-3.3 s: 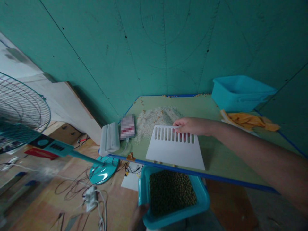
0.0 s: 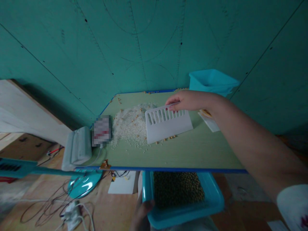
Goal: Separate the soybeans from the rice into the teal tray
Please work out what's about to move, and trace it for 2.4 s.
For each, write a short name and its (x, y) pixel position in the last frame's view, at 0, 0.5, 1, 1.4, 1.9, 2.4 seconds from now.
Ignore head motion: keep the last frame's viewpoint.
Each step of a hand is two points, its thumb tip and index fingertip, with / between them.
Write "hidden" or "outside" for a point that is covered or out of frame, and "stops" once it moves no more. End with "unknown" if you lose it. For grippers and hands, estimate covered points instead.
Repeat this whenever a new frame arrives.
white slotted plastic scraper: (168, 124) (169, 126) (172, 128) (173, 132) (179, 134) (196, 142)
teal tray of green and yellow beans: hidden (180, 195) (180, 194) (180, 193) (181, 194) (190, 195)
small cluster of soybeans: (167, 139) (170, 142) (172, 143) (173, 148) (174, 151) (189, 160)
right hand: (167, 110)/(165, 112) (167, 112)/(166, 115) (169, 113)/(169, 115) (169, 117)/(170, 119) (174, 119)/(174, 122) (191, 126)/(192, 128)

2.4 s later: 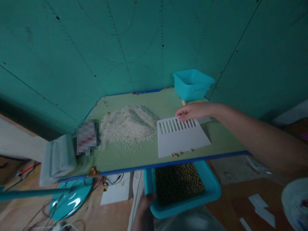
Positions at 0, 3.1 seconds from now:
white slotted plastic scraper: (182, 137) (124, 110)
right hand: (177, 122)/(178, 125) (130, 103)/(130, 104)

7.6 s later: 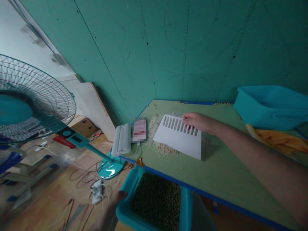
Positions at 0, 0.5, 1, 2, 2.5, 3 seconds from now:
white slotted plastic scraper: (179, 137) (178, 137) (176, 140) (175, 145) (173, 149) (172, 153)
teal tray of green and yellow beans: (156, 202) (160, 203) (164, 205) hidden hidden (159, 204)
small cluster of soybeans: (164, 148) (163, 148) (163, 151) (160, 156) (160, 163) (158, 168)
right hand: (182, 121)/(183, 125) (181, 121)/(182, 125) (179, 125)/(180, 128) (177, 128)/(177, 132) (174, 132)/(175, 136) (172, 136)/(173, 138)

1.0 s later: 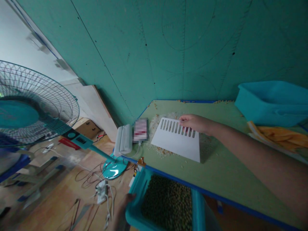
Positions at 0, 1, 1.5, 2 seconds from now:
white slotted plastic scraper: (177, 139) (176, 144) (174, 148) (172, 152)
small cluster of soybeans: (164, 151) (161, 156) (161, 162) (159, 167)
right hand: (179, 124)/(180, 127) (177, 128)/(178, 131) (174, 131)/(175, 135) (172, 135)/(173, 137)

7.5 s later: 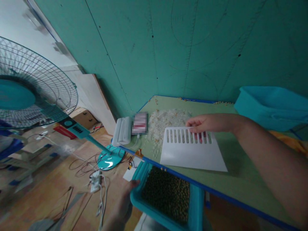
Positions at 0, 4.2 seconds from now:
white slotted plastic scraper: (192, 149) (199, 143)
right hand: (188, 133)/(191, 135) (198, 127)/(199, 130)

